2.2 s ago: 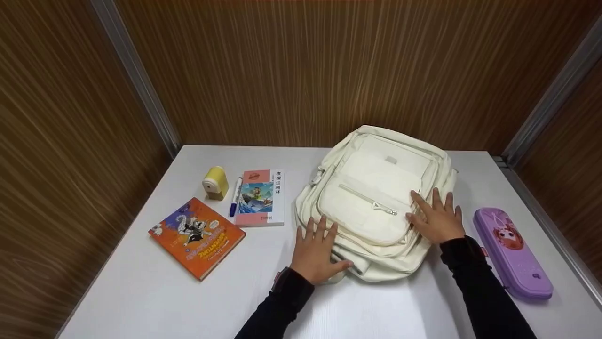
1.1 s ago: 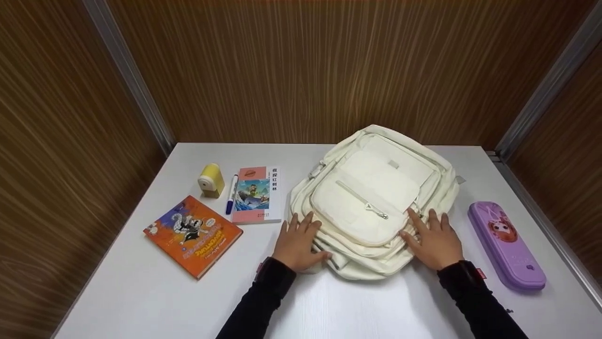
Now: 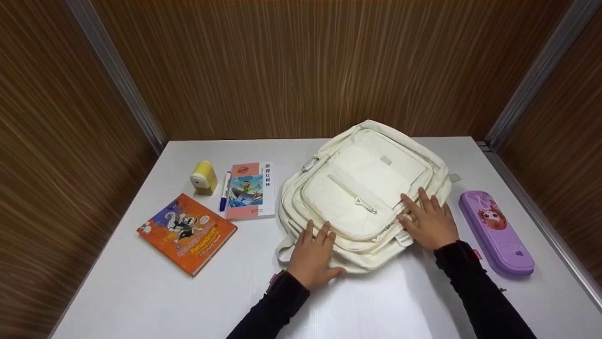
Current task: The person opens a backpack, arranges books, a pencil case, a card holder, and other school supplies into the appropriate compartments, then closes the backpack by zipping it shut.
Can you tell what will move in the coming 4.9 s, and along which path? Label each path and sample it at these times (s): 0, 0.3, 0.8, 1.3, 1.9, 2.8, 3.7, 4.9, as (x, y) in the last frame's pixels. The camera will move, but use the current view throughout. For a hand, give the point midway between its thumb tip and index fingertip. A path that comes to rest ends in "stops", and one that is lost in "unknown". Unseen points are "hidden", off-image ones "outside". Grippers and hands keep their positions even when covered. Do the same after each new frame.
left hand: (345, 249) (337, 248) (330, 249) (328, 247) unknown

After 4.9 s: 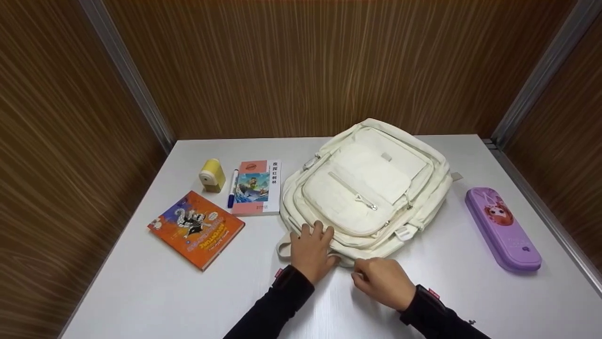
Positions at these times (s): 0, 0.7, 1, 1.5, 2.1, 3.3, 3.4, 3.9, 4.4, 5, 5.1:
left hand: (339, 240) (321, 235) (318, 229) (324, 238) (335, 244) (341, 253) (333, 251) (335, 254) (344, 257) (361, 254) (362, 254)
right hand: (362, 274) (377, 269) (382, 269) (379, 272) (370, 265) (378, 259) (381, 258) (383, 260) (375, 260) stops

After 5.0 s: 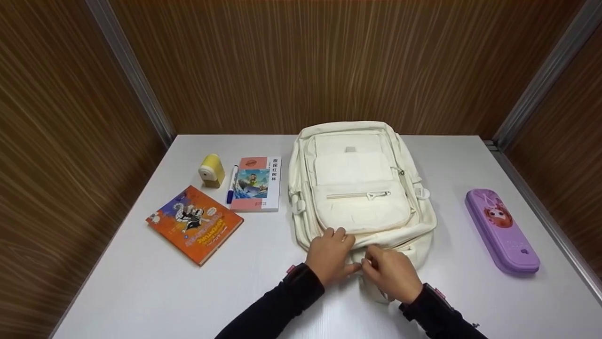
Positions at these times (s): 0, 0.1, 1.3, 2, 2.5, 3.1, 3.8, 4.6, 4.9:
left hand: (360, 253) (360, 252) (330, 240) (347, 247) (325, 230) (324, 216) (334, 222) (344, 224) (343, 226)
right hand: (371, 262) (371, 262) (384, 267) (364, 268) (373, 269) (381, 264) (398, 271) (367, 269) (370, 267)

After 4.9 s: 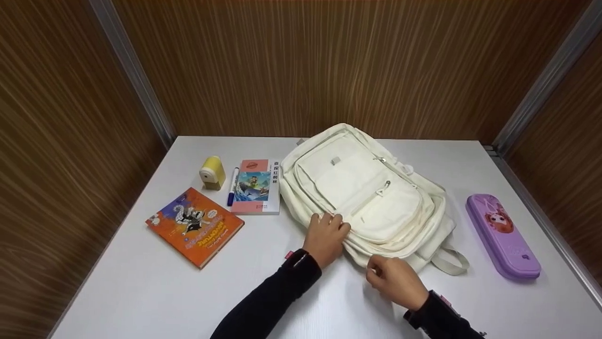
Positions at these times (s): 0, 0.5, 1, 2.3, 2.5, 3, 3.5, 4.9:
left hand: (345, 230) (319, 209) (323, 211) (337, 233) (337, 232) (357, 243) (359, 241) (334, 225)
right hand: (373, 271) (382, 269) (387, 267) (350, 260) (344, 258) (386, 222) (404, 217) (381, 229)

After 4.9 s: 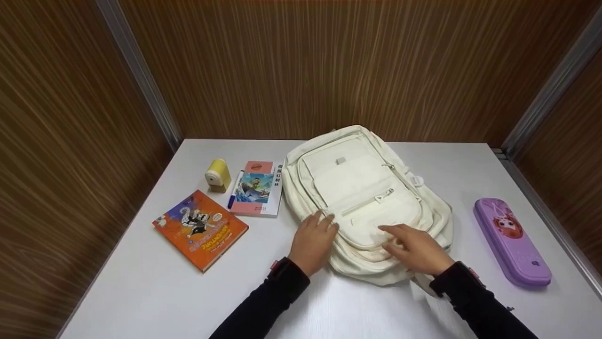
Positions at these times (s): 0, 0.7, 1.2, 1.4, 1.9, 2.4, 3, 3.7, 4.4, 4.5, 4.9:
cream backpack: (365, 200) (364, 200) (362, 199) (357, 199) (350, 199) stops
left hand: (338, 229) (361, 255) (334, 243) (322, 237) (309, 235) (304, 236) (247, 227) (223, 230) (218, 238) (210, 238) (199, 237)
right hand: (386, 233) (418, 225) (402, 235) (392, 241) (377, 251) (368, 248) (370, 240) (373, 227) (378, 209) stops

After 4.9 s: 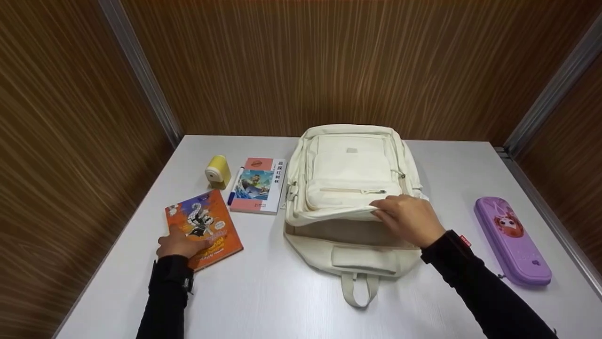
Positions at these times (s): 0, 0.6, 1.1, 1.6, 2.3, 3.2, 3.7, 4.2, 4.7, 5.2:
orange cartoon book: (203, 229) (203, 231) (200, 224) (238, 229) (307, 241) (339, 210) (339, 207) (339, 209) stops
left hand: (199, 233) (188, 241) (182, 224) (219, 228) (289, 231) (317, 194) (313, 184) unknown
right hand: (378, 208) (378, 201) (382, 186) (386, 172) (384, 170) (385, 181) (383, 181) (384, 181) (385, 185) (384, 199)

